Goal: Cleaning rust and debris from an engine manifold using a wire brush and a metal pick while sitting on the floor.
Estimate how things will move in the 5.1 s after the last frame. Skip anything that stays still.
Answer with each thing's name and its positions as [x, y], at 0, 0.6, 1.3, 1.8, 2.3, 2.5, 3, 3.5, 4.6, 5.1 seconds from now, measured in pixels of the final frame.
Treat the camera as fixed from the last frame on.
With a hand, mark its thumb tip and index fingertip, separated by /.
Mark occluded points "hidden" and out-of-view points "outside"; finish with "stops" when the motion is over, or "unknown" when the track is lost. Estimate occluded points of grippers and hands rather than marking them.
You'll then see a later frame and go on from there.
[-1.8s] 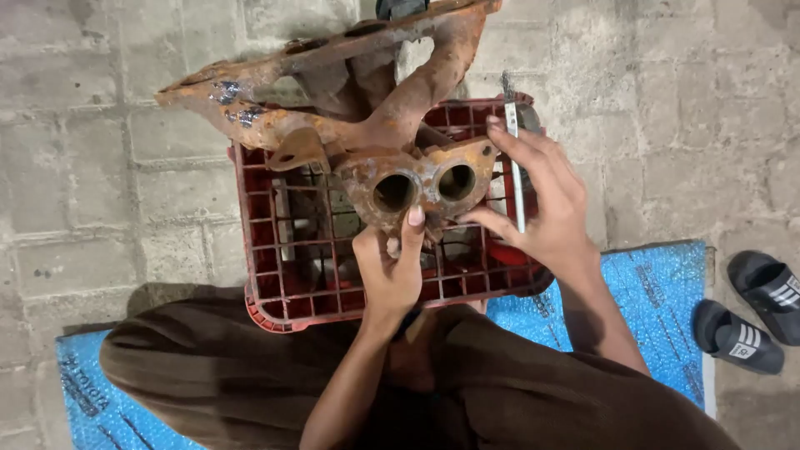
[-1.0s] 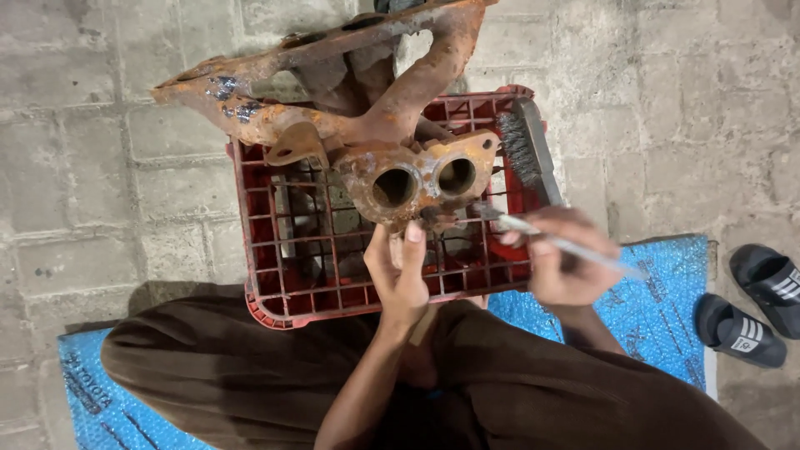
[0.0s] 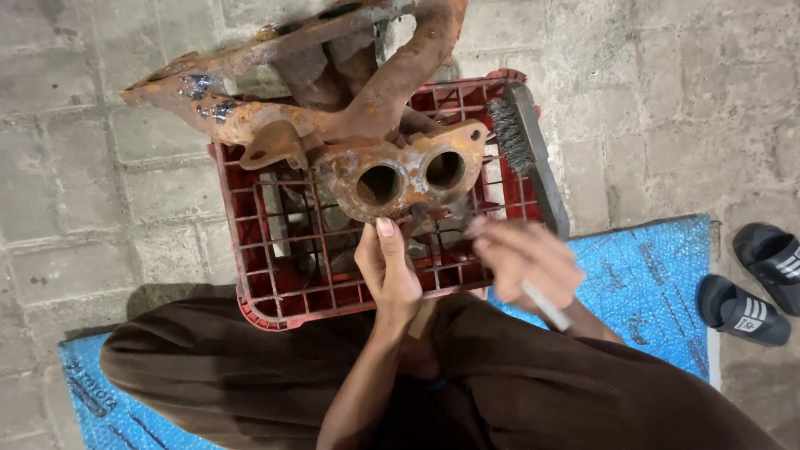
thin silver-handled wire brush: [512, 270] [551, 255] [553, 236] [559, 222] [558, 225] [551, 224] [555, 228] [547, 239] [555, 241] [543, 246]
left hand: [385, 225]/[403, 248] [382, 235]/[389, 204] [383, 225]/[403, 197] [387, 228]/[390, 191] [381, 221]/[397, 187] [382, 218]/[401, 185] [382, 219]/[413, 222] [383, 216]/[413, 227] [387, 224]/[404, 196] [383, 218]/[396, 181]
right hand: [480, 239]/[480, 247] [522, 227]/[520, 234] [519, 207]/[515, 211] [528, 196]/[521, 199] [527, 203]/[514, 205] [520, 196]/[510, 204] [519, 195]/[511, 206] [517, 211]/[503, 215] [526, 209]/[513, 209] [518, 247]/[505, 224]

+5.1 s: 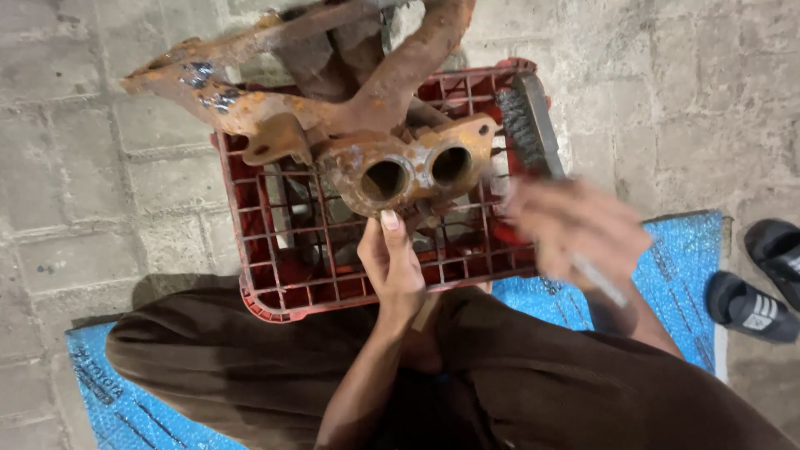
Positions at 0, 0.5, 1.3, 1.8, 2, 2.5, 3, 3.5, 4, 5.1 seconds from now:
thin silver-handled wire brush: [558, 243] [549, 245] [538, 242] [504, 224] [515, 222] [542, 203] [561, 199] [522, 222] [513, 230] [530, 203]
left hand: [392, 210]/[406, 173] [394, 215]/[417, 201] [394, 213]/[416, 192] [392, 214]/[413, 223] [394, 215]/[410, 236] [401, 223]/[423, 227] [402, 218]/[422, 220] [398, 218]/[411, 240] [404, 223]/[421, 209] [406, 218]/[427, 205]
right hand: [531, 243]/[518, 219] [530, 231]/[512, 211] [504, 219]/[493, 222] [467, 200]/[465, 199] [492, 206]/[477, 201] [516, 175]/[497, 188] [598, 265]/[590, 229] [473, 210]/[473, 196] [483, 205]/[470, 211] [510, 195]/[527, 174]

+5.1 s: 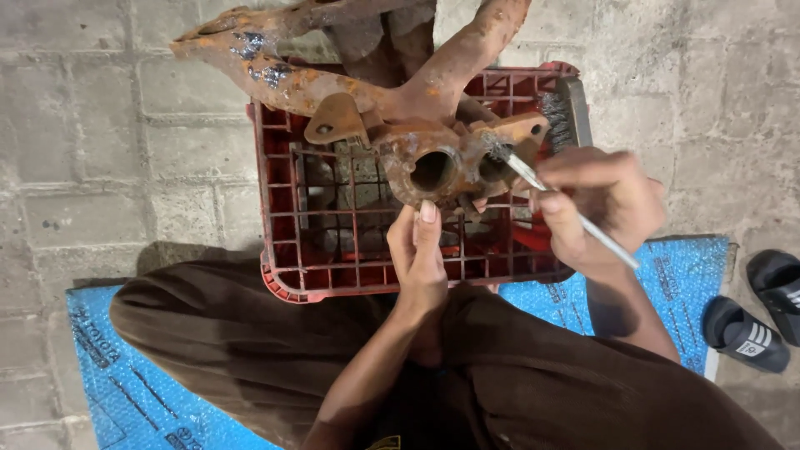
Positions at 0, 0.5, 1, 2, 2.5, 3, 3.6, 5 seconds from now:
thin silver-handled wire brush: [561, 205] [557, 205] [551, 208] [551, 222] [550, 231] [540, 238] [562, 208] [524, 230]
left hand: [431, 209]/[453, 198] [429, 206]/[431, 169] [430, 206]/[435, 164] [428, 208]/[451, 205] [427, 208]/[451, 194] [428, 209]/[443, 205] [426, 213]/[438, 179] [427, 207]/[450, 186]
right hand: [543, 195]/[561, 176] [520, 192]/[535, 207] [518, 195]/[530, 209] [517, 200]/[531, 207] [514, 207]/[526, 214] [507, 209]/[522, 223] [517, 197]/[527, 208] [497, 205]/[509, 214]

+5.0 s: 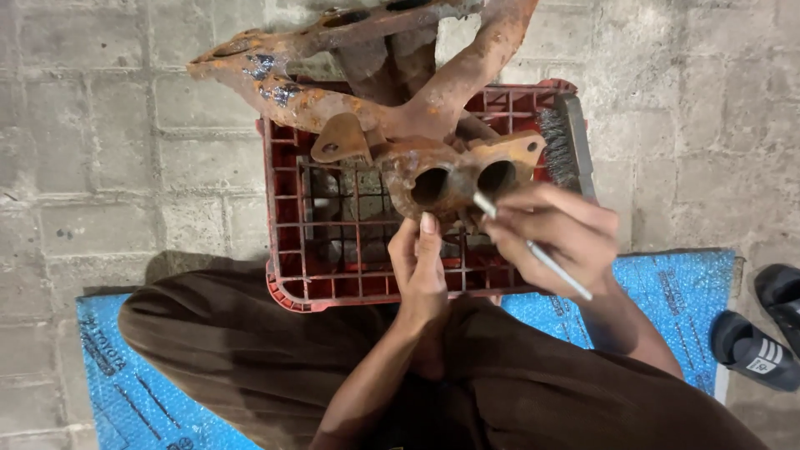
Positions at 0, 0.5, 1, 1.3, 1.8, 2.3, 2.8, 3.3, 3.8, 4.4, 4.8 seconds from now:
thin silver-handled wire brush: [526, 241] [537, 228] [541, 221] [521, 236] [515, 245] [515, 244] [530, 229] [561, 212] [594, 206] [548, 240] [536, 247]
left hand: [432, 218]/[454, 198] [433, 216]/[449, 195] [431, 219]/[446, 190] [433, 216]/[457, 198] [430, 218]/[446, 188] [429, 220]/[438, 187] [431, 220]/[438, 184] [432, 218]/[453, 194] [434, 217]/[454, 197] [418, 234]/[440, 213] [400, 225]/[440, 196]
right hand: [500, 216]/[511, 226] [511, 199]/[524, 216] [508, 207]/[519, 217] [498, 219]/[512, 231] [496, 216]/[512, 233] [496, 233]/[506, 235] [503, 205]/[517, 221] [526, 195]/[542, 190] [541, 183]/[555, 187] [523, 226]/[508, 212] [518, 222]/[529, 220]

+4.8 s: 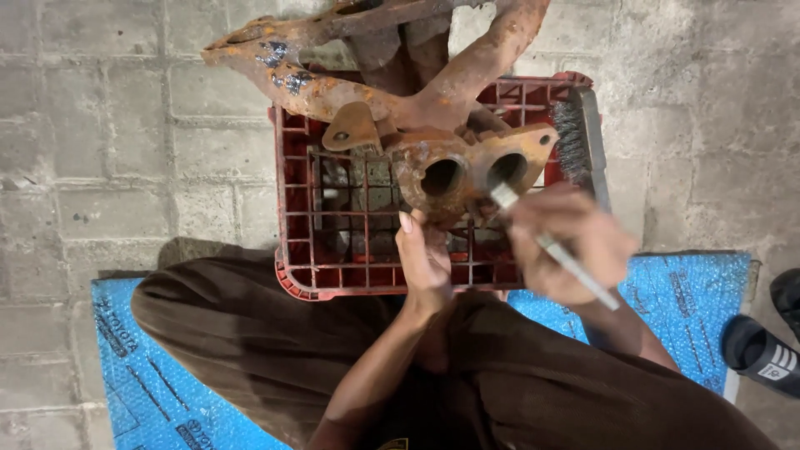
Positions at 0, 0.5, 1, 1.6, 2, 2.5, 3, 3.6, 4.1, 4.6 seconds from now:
thin silver-handled wire brush: [546, 241] [568, 226] [526, 236] [508, 218] [608, 209] [520, 204] [568, 241] [478, 255] [502, 245] [517, 217]
left hand: [408, 216]/[450, 188] [408, 213]/[448, 194] [409, 212]/[453, 187] [421, 226]/[449, 203] [432, 216]/[456, 192] [428, 217]/[441, 229] [424, 216]/[435, 235] [395, 214]/[451, 180] [376, 223]/[451, 169] [387, 220]/[432, 185]
right hand: [529, 215]/[541, 213] [542, 209]/[558, 206] [508, 216]/[523, 219] [486, 206]/[494, 203] [578, 194]/[602, 188] [496, 192]/[505, 182] [517, 199]/[522, 201] [457, 237]/[454, 237] [478, 246]/[463, 245] [493, 187]/[488, 194]

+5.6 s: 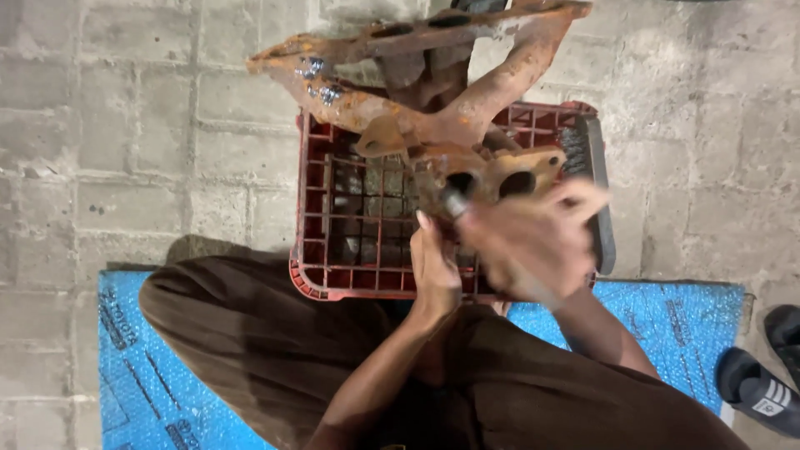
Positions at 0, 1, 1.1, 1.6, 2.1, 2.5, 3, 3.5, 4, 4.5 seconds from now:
thin silver-handled wire brush: [498, 250] [484, 269] [522, 239] [475, 270] [564, 206] [586, 165] [588, 157] [559, 184] [533, 225] [501, 255]
left hand: [413, 228]/[468, 246] [429, 221]/[475, 234] [427, 219]/[466, 239] [421, 215]/[472, 248] [433, 220]/[451, 250] [439, 221]/[458, 249] [436, 219]/[457, 246] [433, 218]/[455, 246] [433, 217]/[451, 248] [427, 223]/[468, 248]
right hand: [471, 247]/[461, 233] [481, 237]/[479, 241] [502, 213]/[496, 217] [457, 252]/[456, 246] [526, 195]/[530, 179] [542, 149]/[541, 149] [514, 140]/[526, 156] [505, 170]/[511, 175] [490, 231]/[498, 220] [467, 241]/[471, 235]

